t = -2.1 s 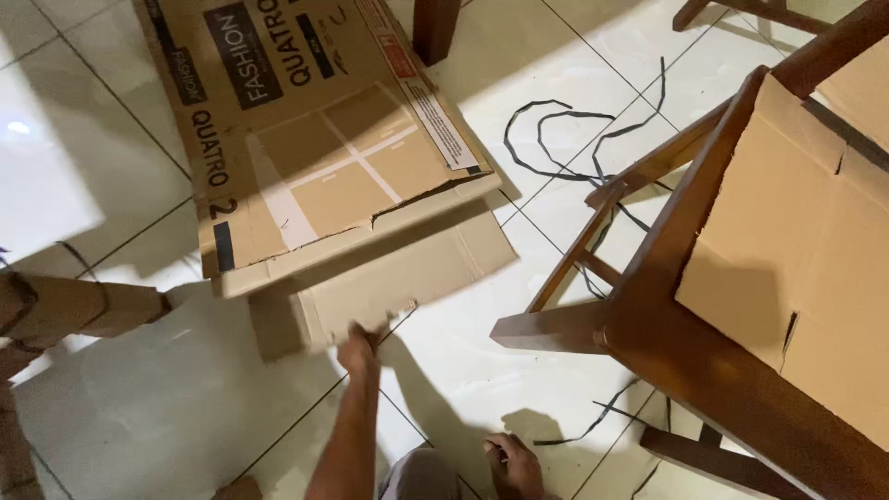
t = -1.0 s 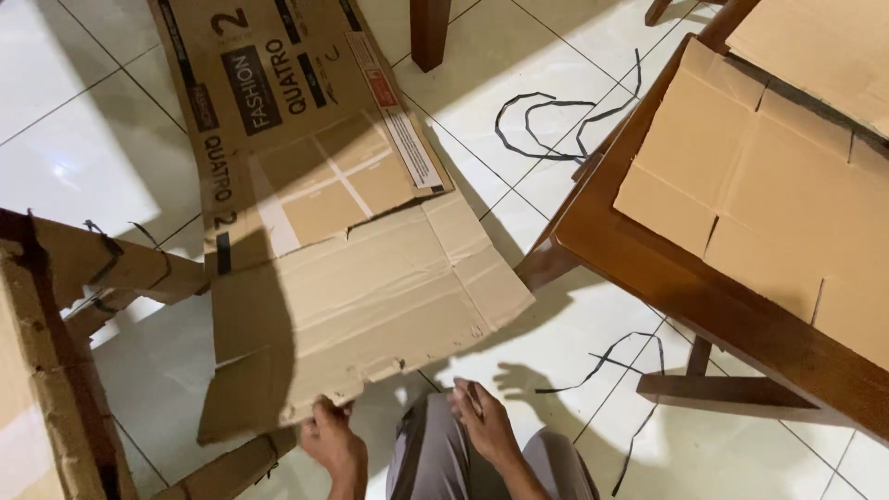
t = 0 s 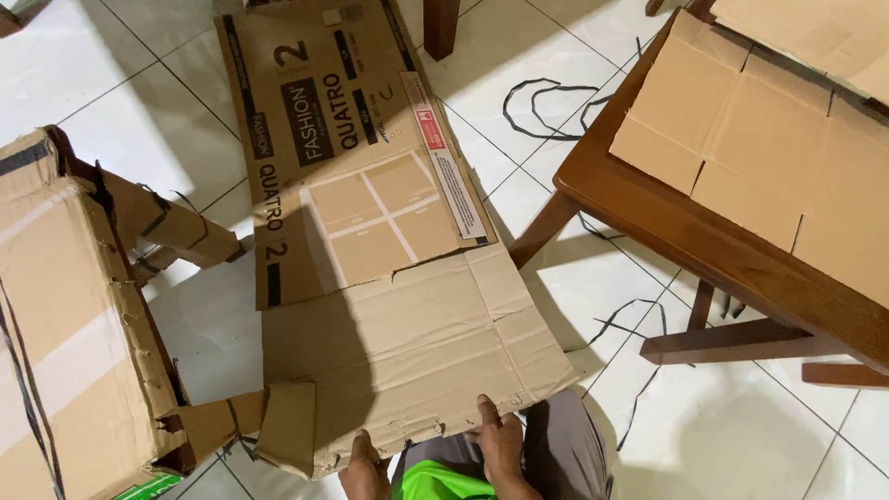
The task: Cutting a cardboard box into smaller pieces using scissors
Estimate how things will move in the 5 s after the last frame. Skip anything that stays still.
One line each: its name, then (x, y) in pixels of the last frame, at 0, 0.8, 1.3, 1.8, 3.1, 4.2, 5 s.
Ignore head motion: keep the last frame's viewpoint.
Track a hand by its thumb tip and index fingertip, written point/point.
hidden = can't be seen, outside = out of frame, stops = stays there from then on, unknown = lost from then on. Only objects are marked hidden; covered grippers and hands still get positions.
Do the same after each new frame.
large printed flattened cardboard box: (368, 222) (370, 213) (362, 186) stops
small flattened cardboard box: (757, 153) (757, 153) (757, 153) (757, 153) (732, 398) (577, 375) (543, 370)
left hand: (362, 432)/(370, 461) (361, 406)/(359, 400) (437, 356)/(443, 359) (743, 216)/(743, 202) (571, 401)/(566, 393) (481, 399)/(483, 384) (468, 403)/(458, 378)
right hand: (484, 397)/(480, 413) (473, 377)/(472, 382) (717, 249)/(729, 236) (740, 238)/(760, 230) outside outside outside

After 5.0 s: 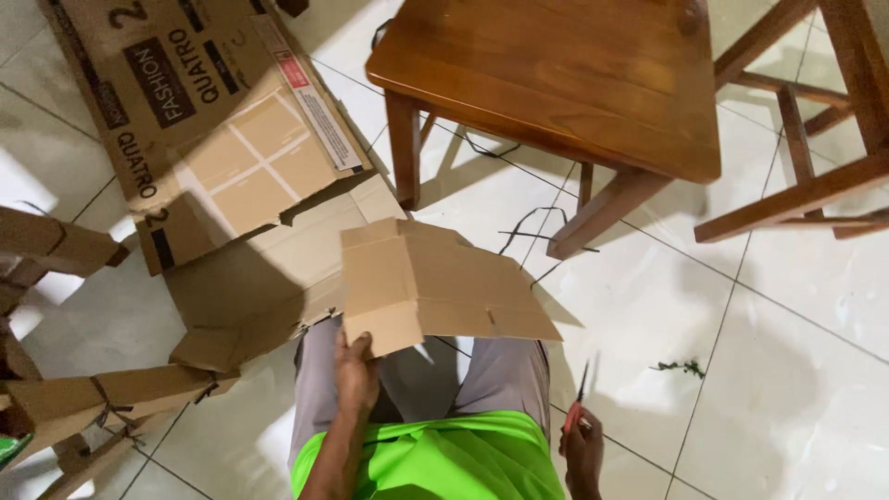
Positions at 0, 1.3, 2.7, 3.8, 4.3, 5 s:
large printed flattened cardboard box: (236, 160) (236, 160) (199, 144) (219, 188) (189, 145) (156, 122)
small flattened cardboard box: (438, 289) (305, 287) (115, 105) stops
red-handled scissors: (578, 403) (414, 311) (385, 271) (324, 209) (256, 170) (251, 203)
left hand: (370, 337)/(358, 318) (271, 368)/(263, 356) (305, 294)/(319, 260) (350, 369)/(348, 355) (322, 353)/(331, 321) (146, 292)/(158, 277)
right hand: (568, 413)/(569, 410) (396, 310)/(408, 310) (367, 273)/(379, 273) (332, 222)/(321, 204) (264, 176)/(251, 160) (275, 201)/(250, 191)

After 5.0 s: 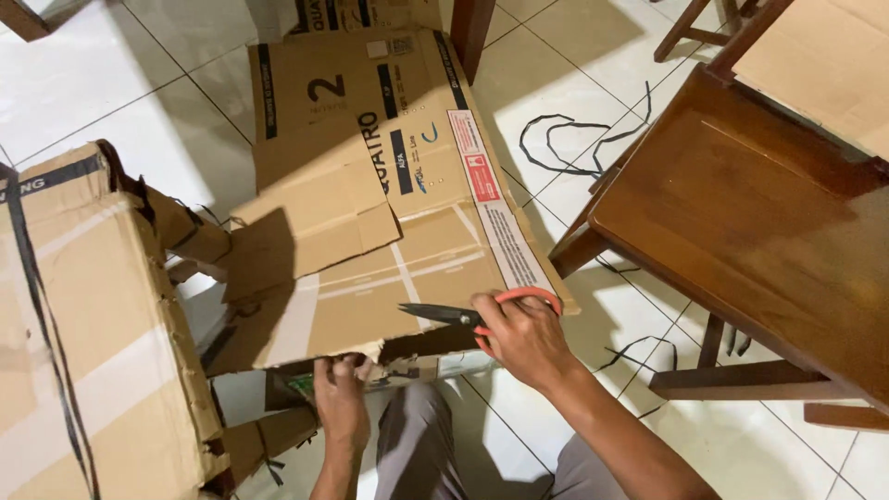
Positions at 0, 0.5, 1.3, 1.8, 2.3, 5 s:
large printed flattened cardboard box: (396, 208) (412, 230) (436, 251) (452, 284) (455, 299) outside
red-handled scissors: (475, 317) (510, 349) (553, 408) (586, 479) (599, 460) hidden
left hand: (340, 360)/(340, 339) (379, 356)/(386, 350) (426, 406)/(415, 412) (426, 461)/(418, 487) (471, 463)/(468, 476) unknown
right hand: (493, 319)/(482, 309) (524, 356)/(517, 344) (552, 404)/(546, 391) (580, 487)/(568, 470) (610, 464)/(591, 443) unknown

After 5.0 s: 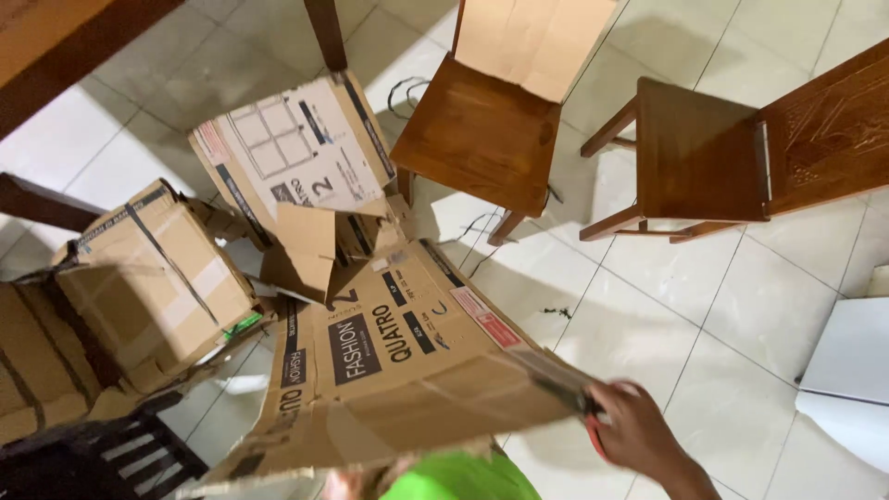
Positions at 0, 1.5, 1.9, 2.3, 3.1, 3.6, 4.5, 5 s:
large printed flattened cardboard box: (403, 354) (269, 155) (236, 136) (345, 228) (386, 342) (370, 262) (283, 133) (301, 267)
red-handled scissors: (583, 406) (460, 151) (445, 170) (478, 324) (540, 431) (541, 355) (465, 264) (477, 272)
left hand: (402, 460)/(389, 458) (128, 232)/(140, 250) (98, 221)/(108, 235) (213, 203)/(209, 242) (246, 324)/(229, 353) (227, 228)/(218, 259) (119, 102)/(118, 122) unknown
right hand: (590, 418)/(581, 394) (444, 142)/(458, 143) (433, 160)/(438, 158) (477, 325)/(478, 329) (532, 426)/(531, 442) (529, 339)/(526, 352) (454, 254)/(456, 262) (459, 265)/(475, 289)

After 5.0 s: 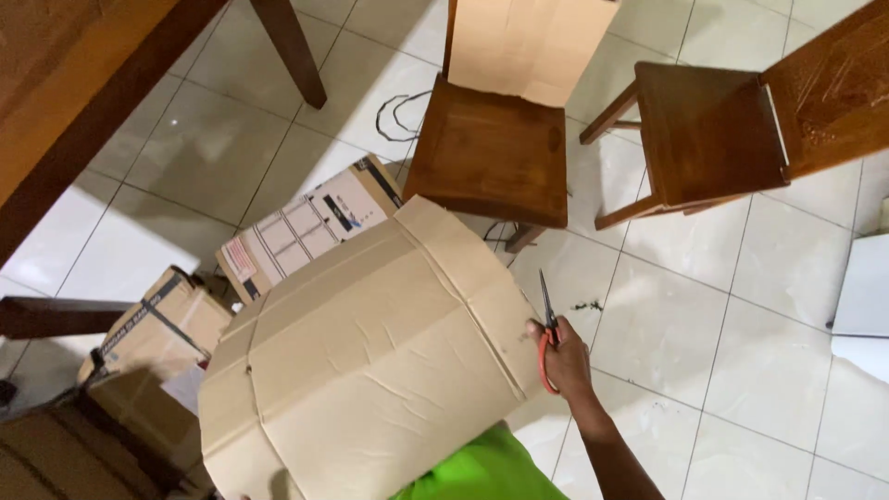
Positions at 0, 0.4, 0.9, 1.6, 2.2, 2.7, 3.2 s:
large printed flattened cardboard box: (368, 361) (372, 413) (351, 375) (306, 333) (230, 269) outside (173, 186)
red-handled scissors: (549, 331) (561, 372) (522, 352) (364, 408) (277, 290) (281, 280) (294, 178)
right hand: (529, 326)/(549, 347) (538, 366)/(552, 384) (500, 354)/(509, 348) (358, 419)/(344, 392) (288, 289)/(285, 277) (292, 267)/(240, 210) (248, 155)/(232, 82)

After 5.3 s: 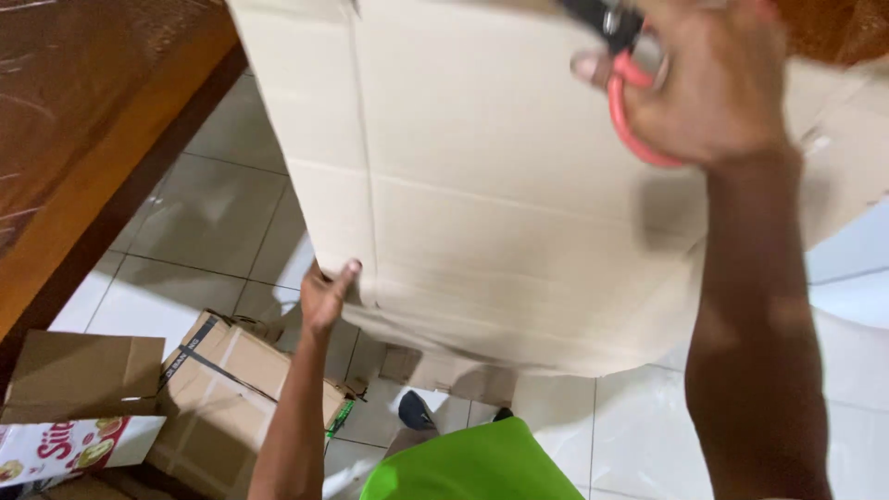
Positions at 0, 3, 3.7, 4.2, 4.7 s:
large printed flattened cardboard box: (500, 194) (482, 408) (474, 426) (478, 403) (479, 391)
red-handled scissors: (625, 35) outside (588, 445) (584, 435) (587, 419)
left hand: (355, 262)/(340, 258) outside unknown
right hand: (583, 83)/(633, 53) outside (587, 448)/(584, 448) (582, 443)/(581, 443) (586, 425)/(582, 422)

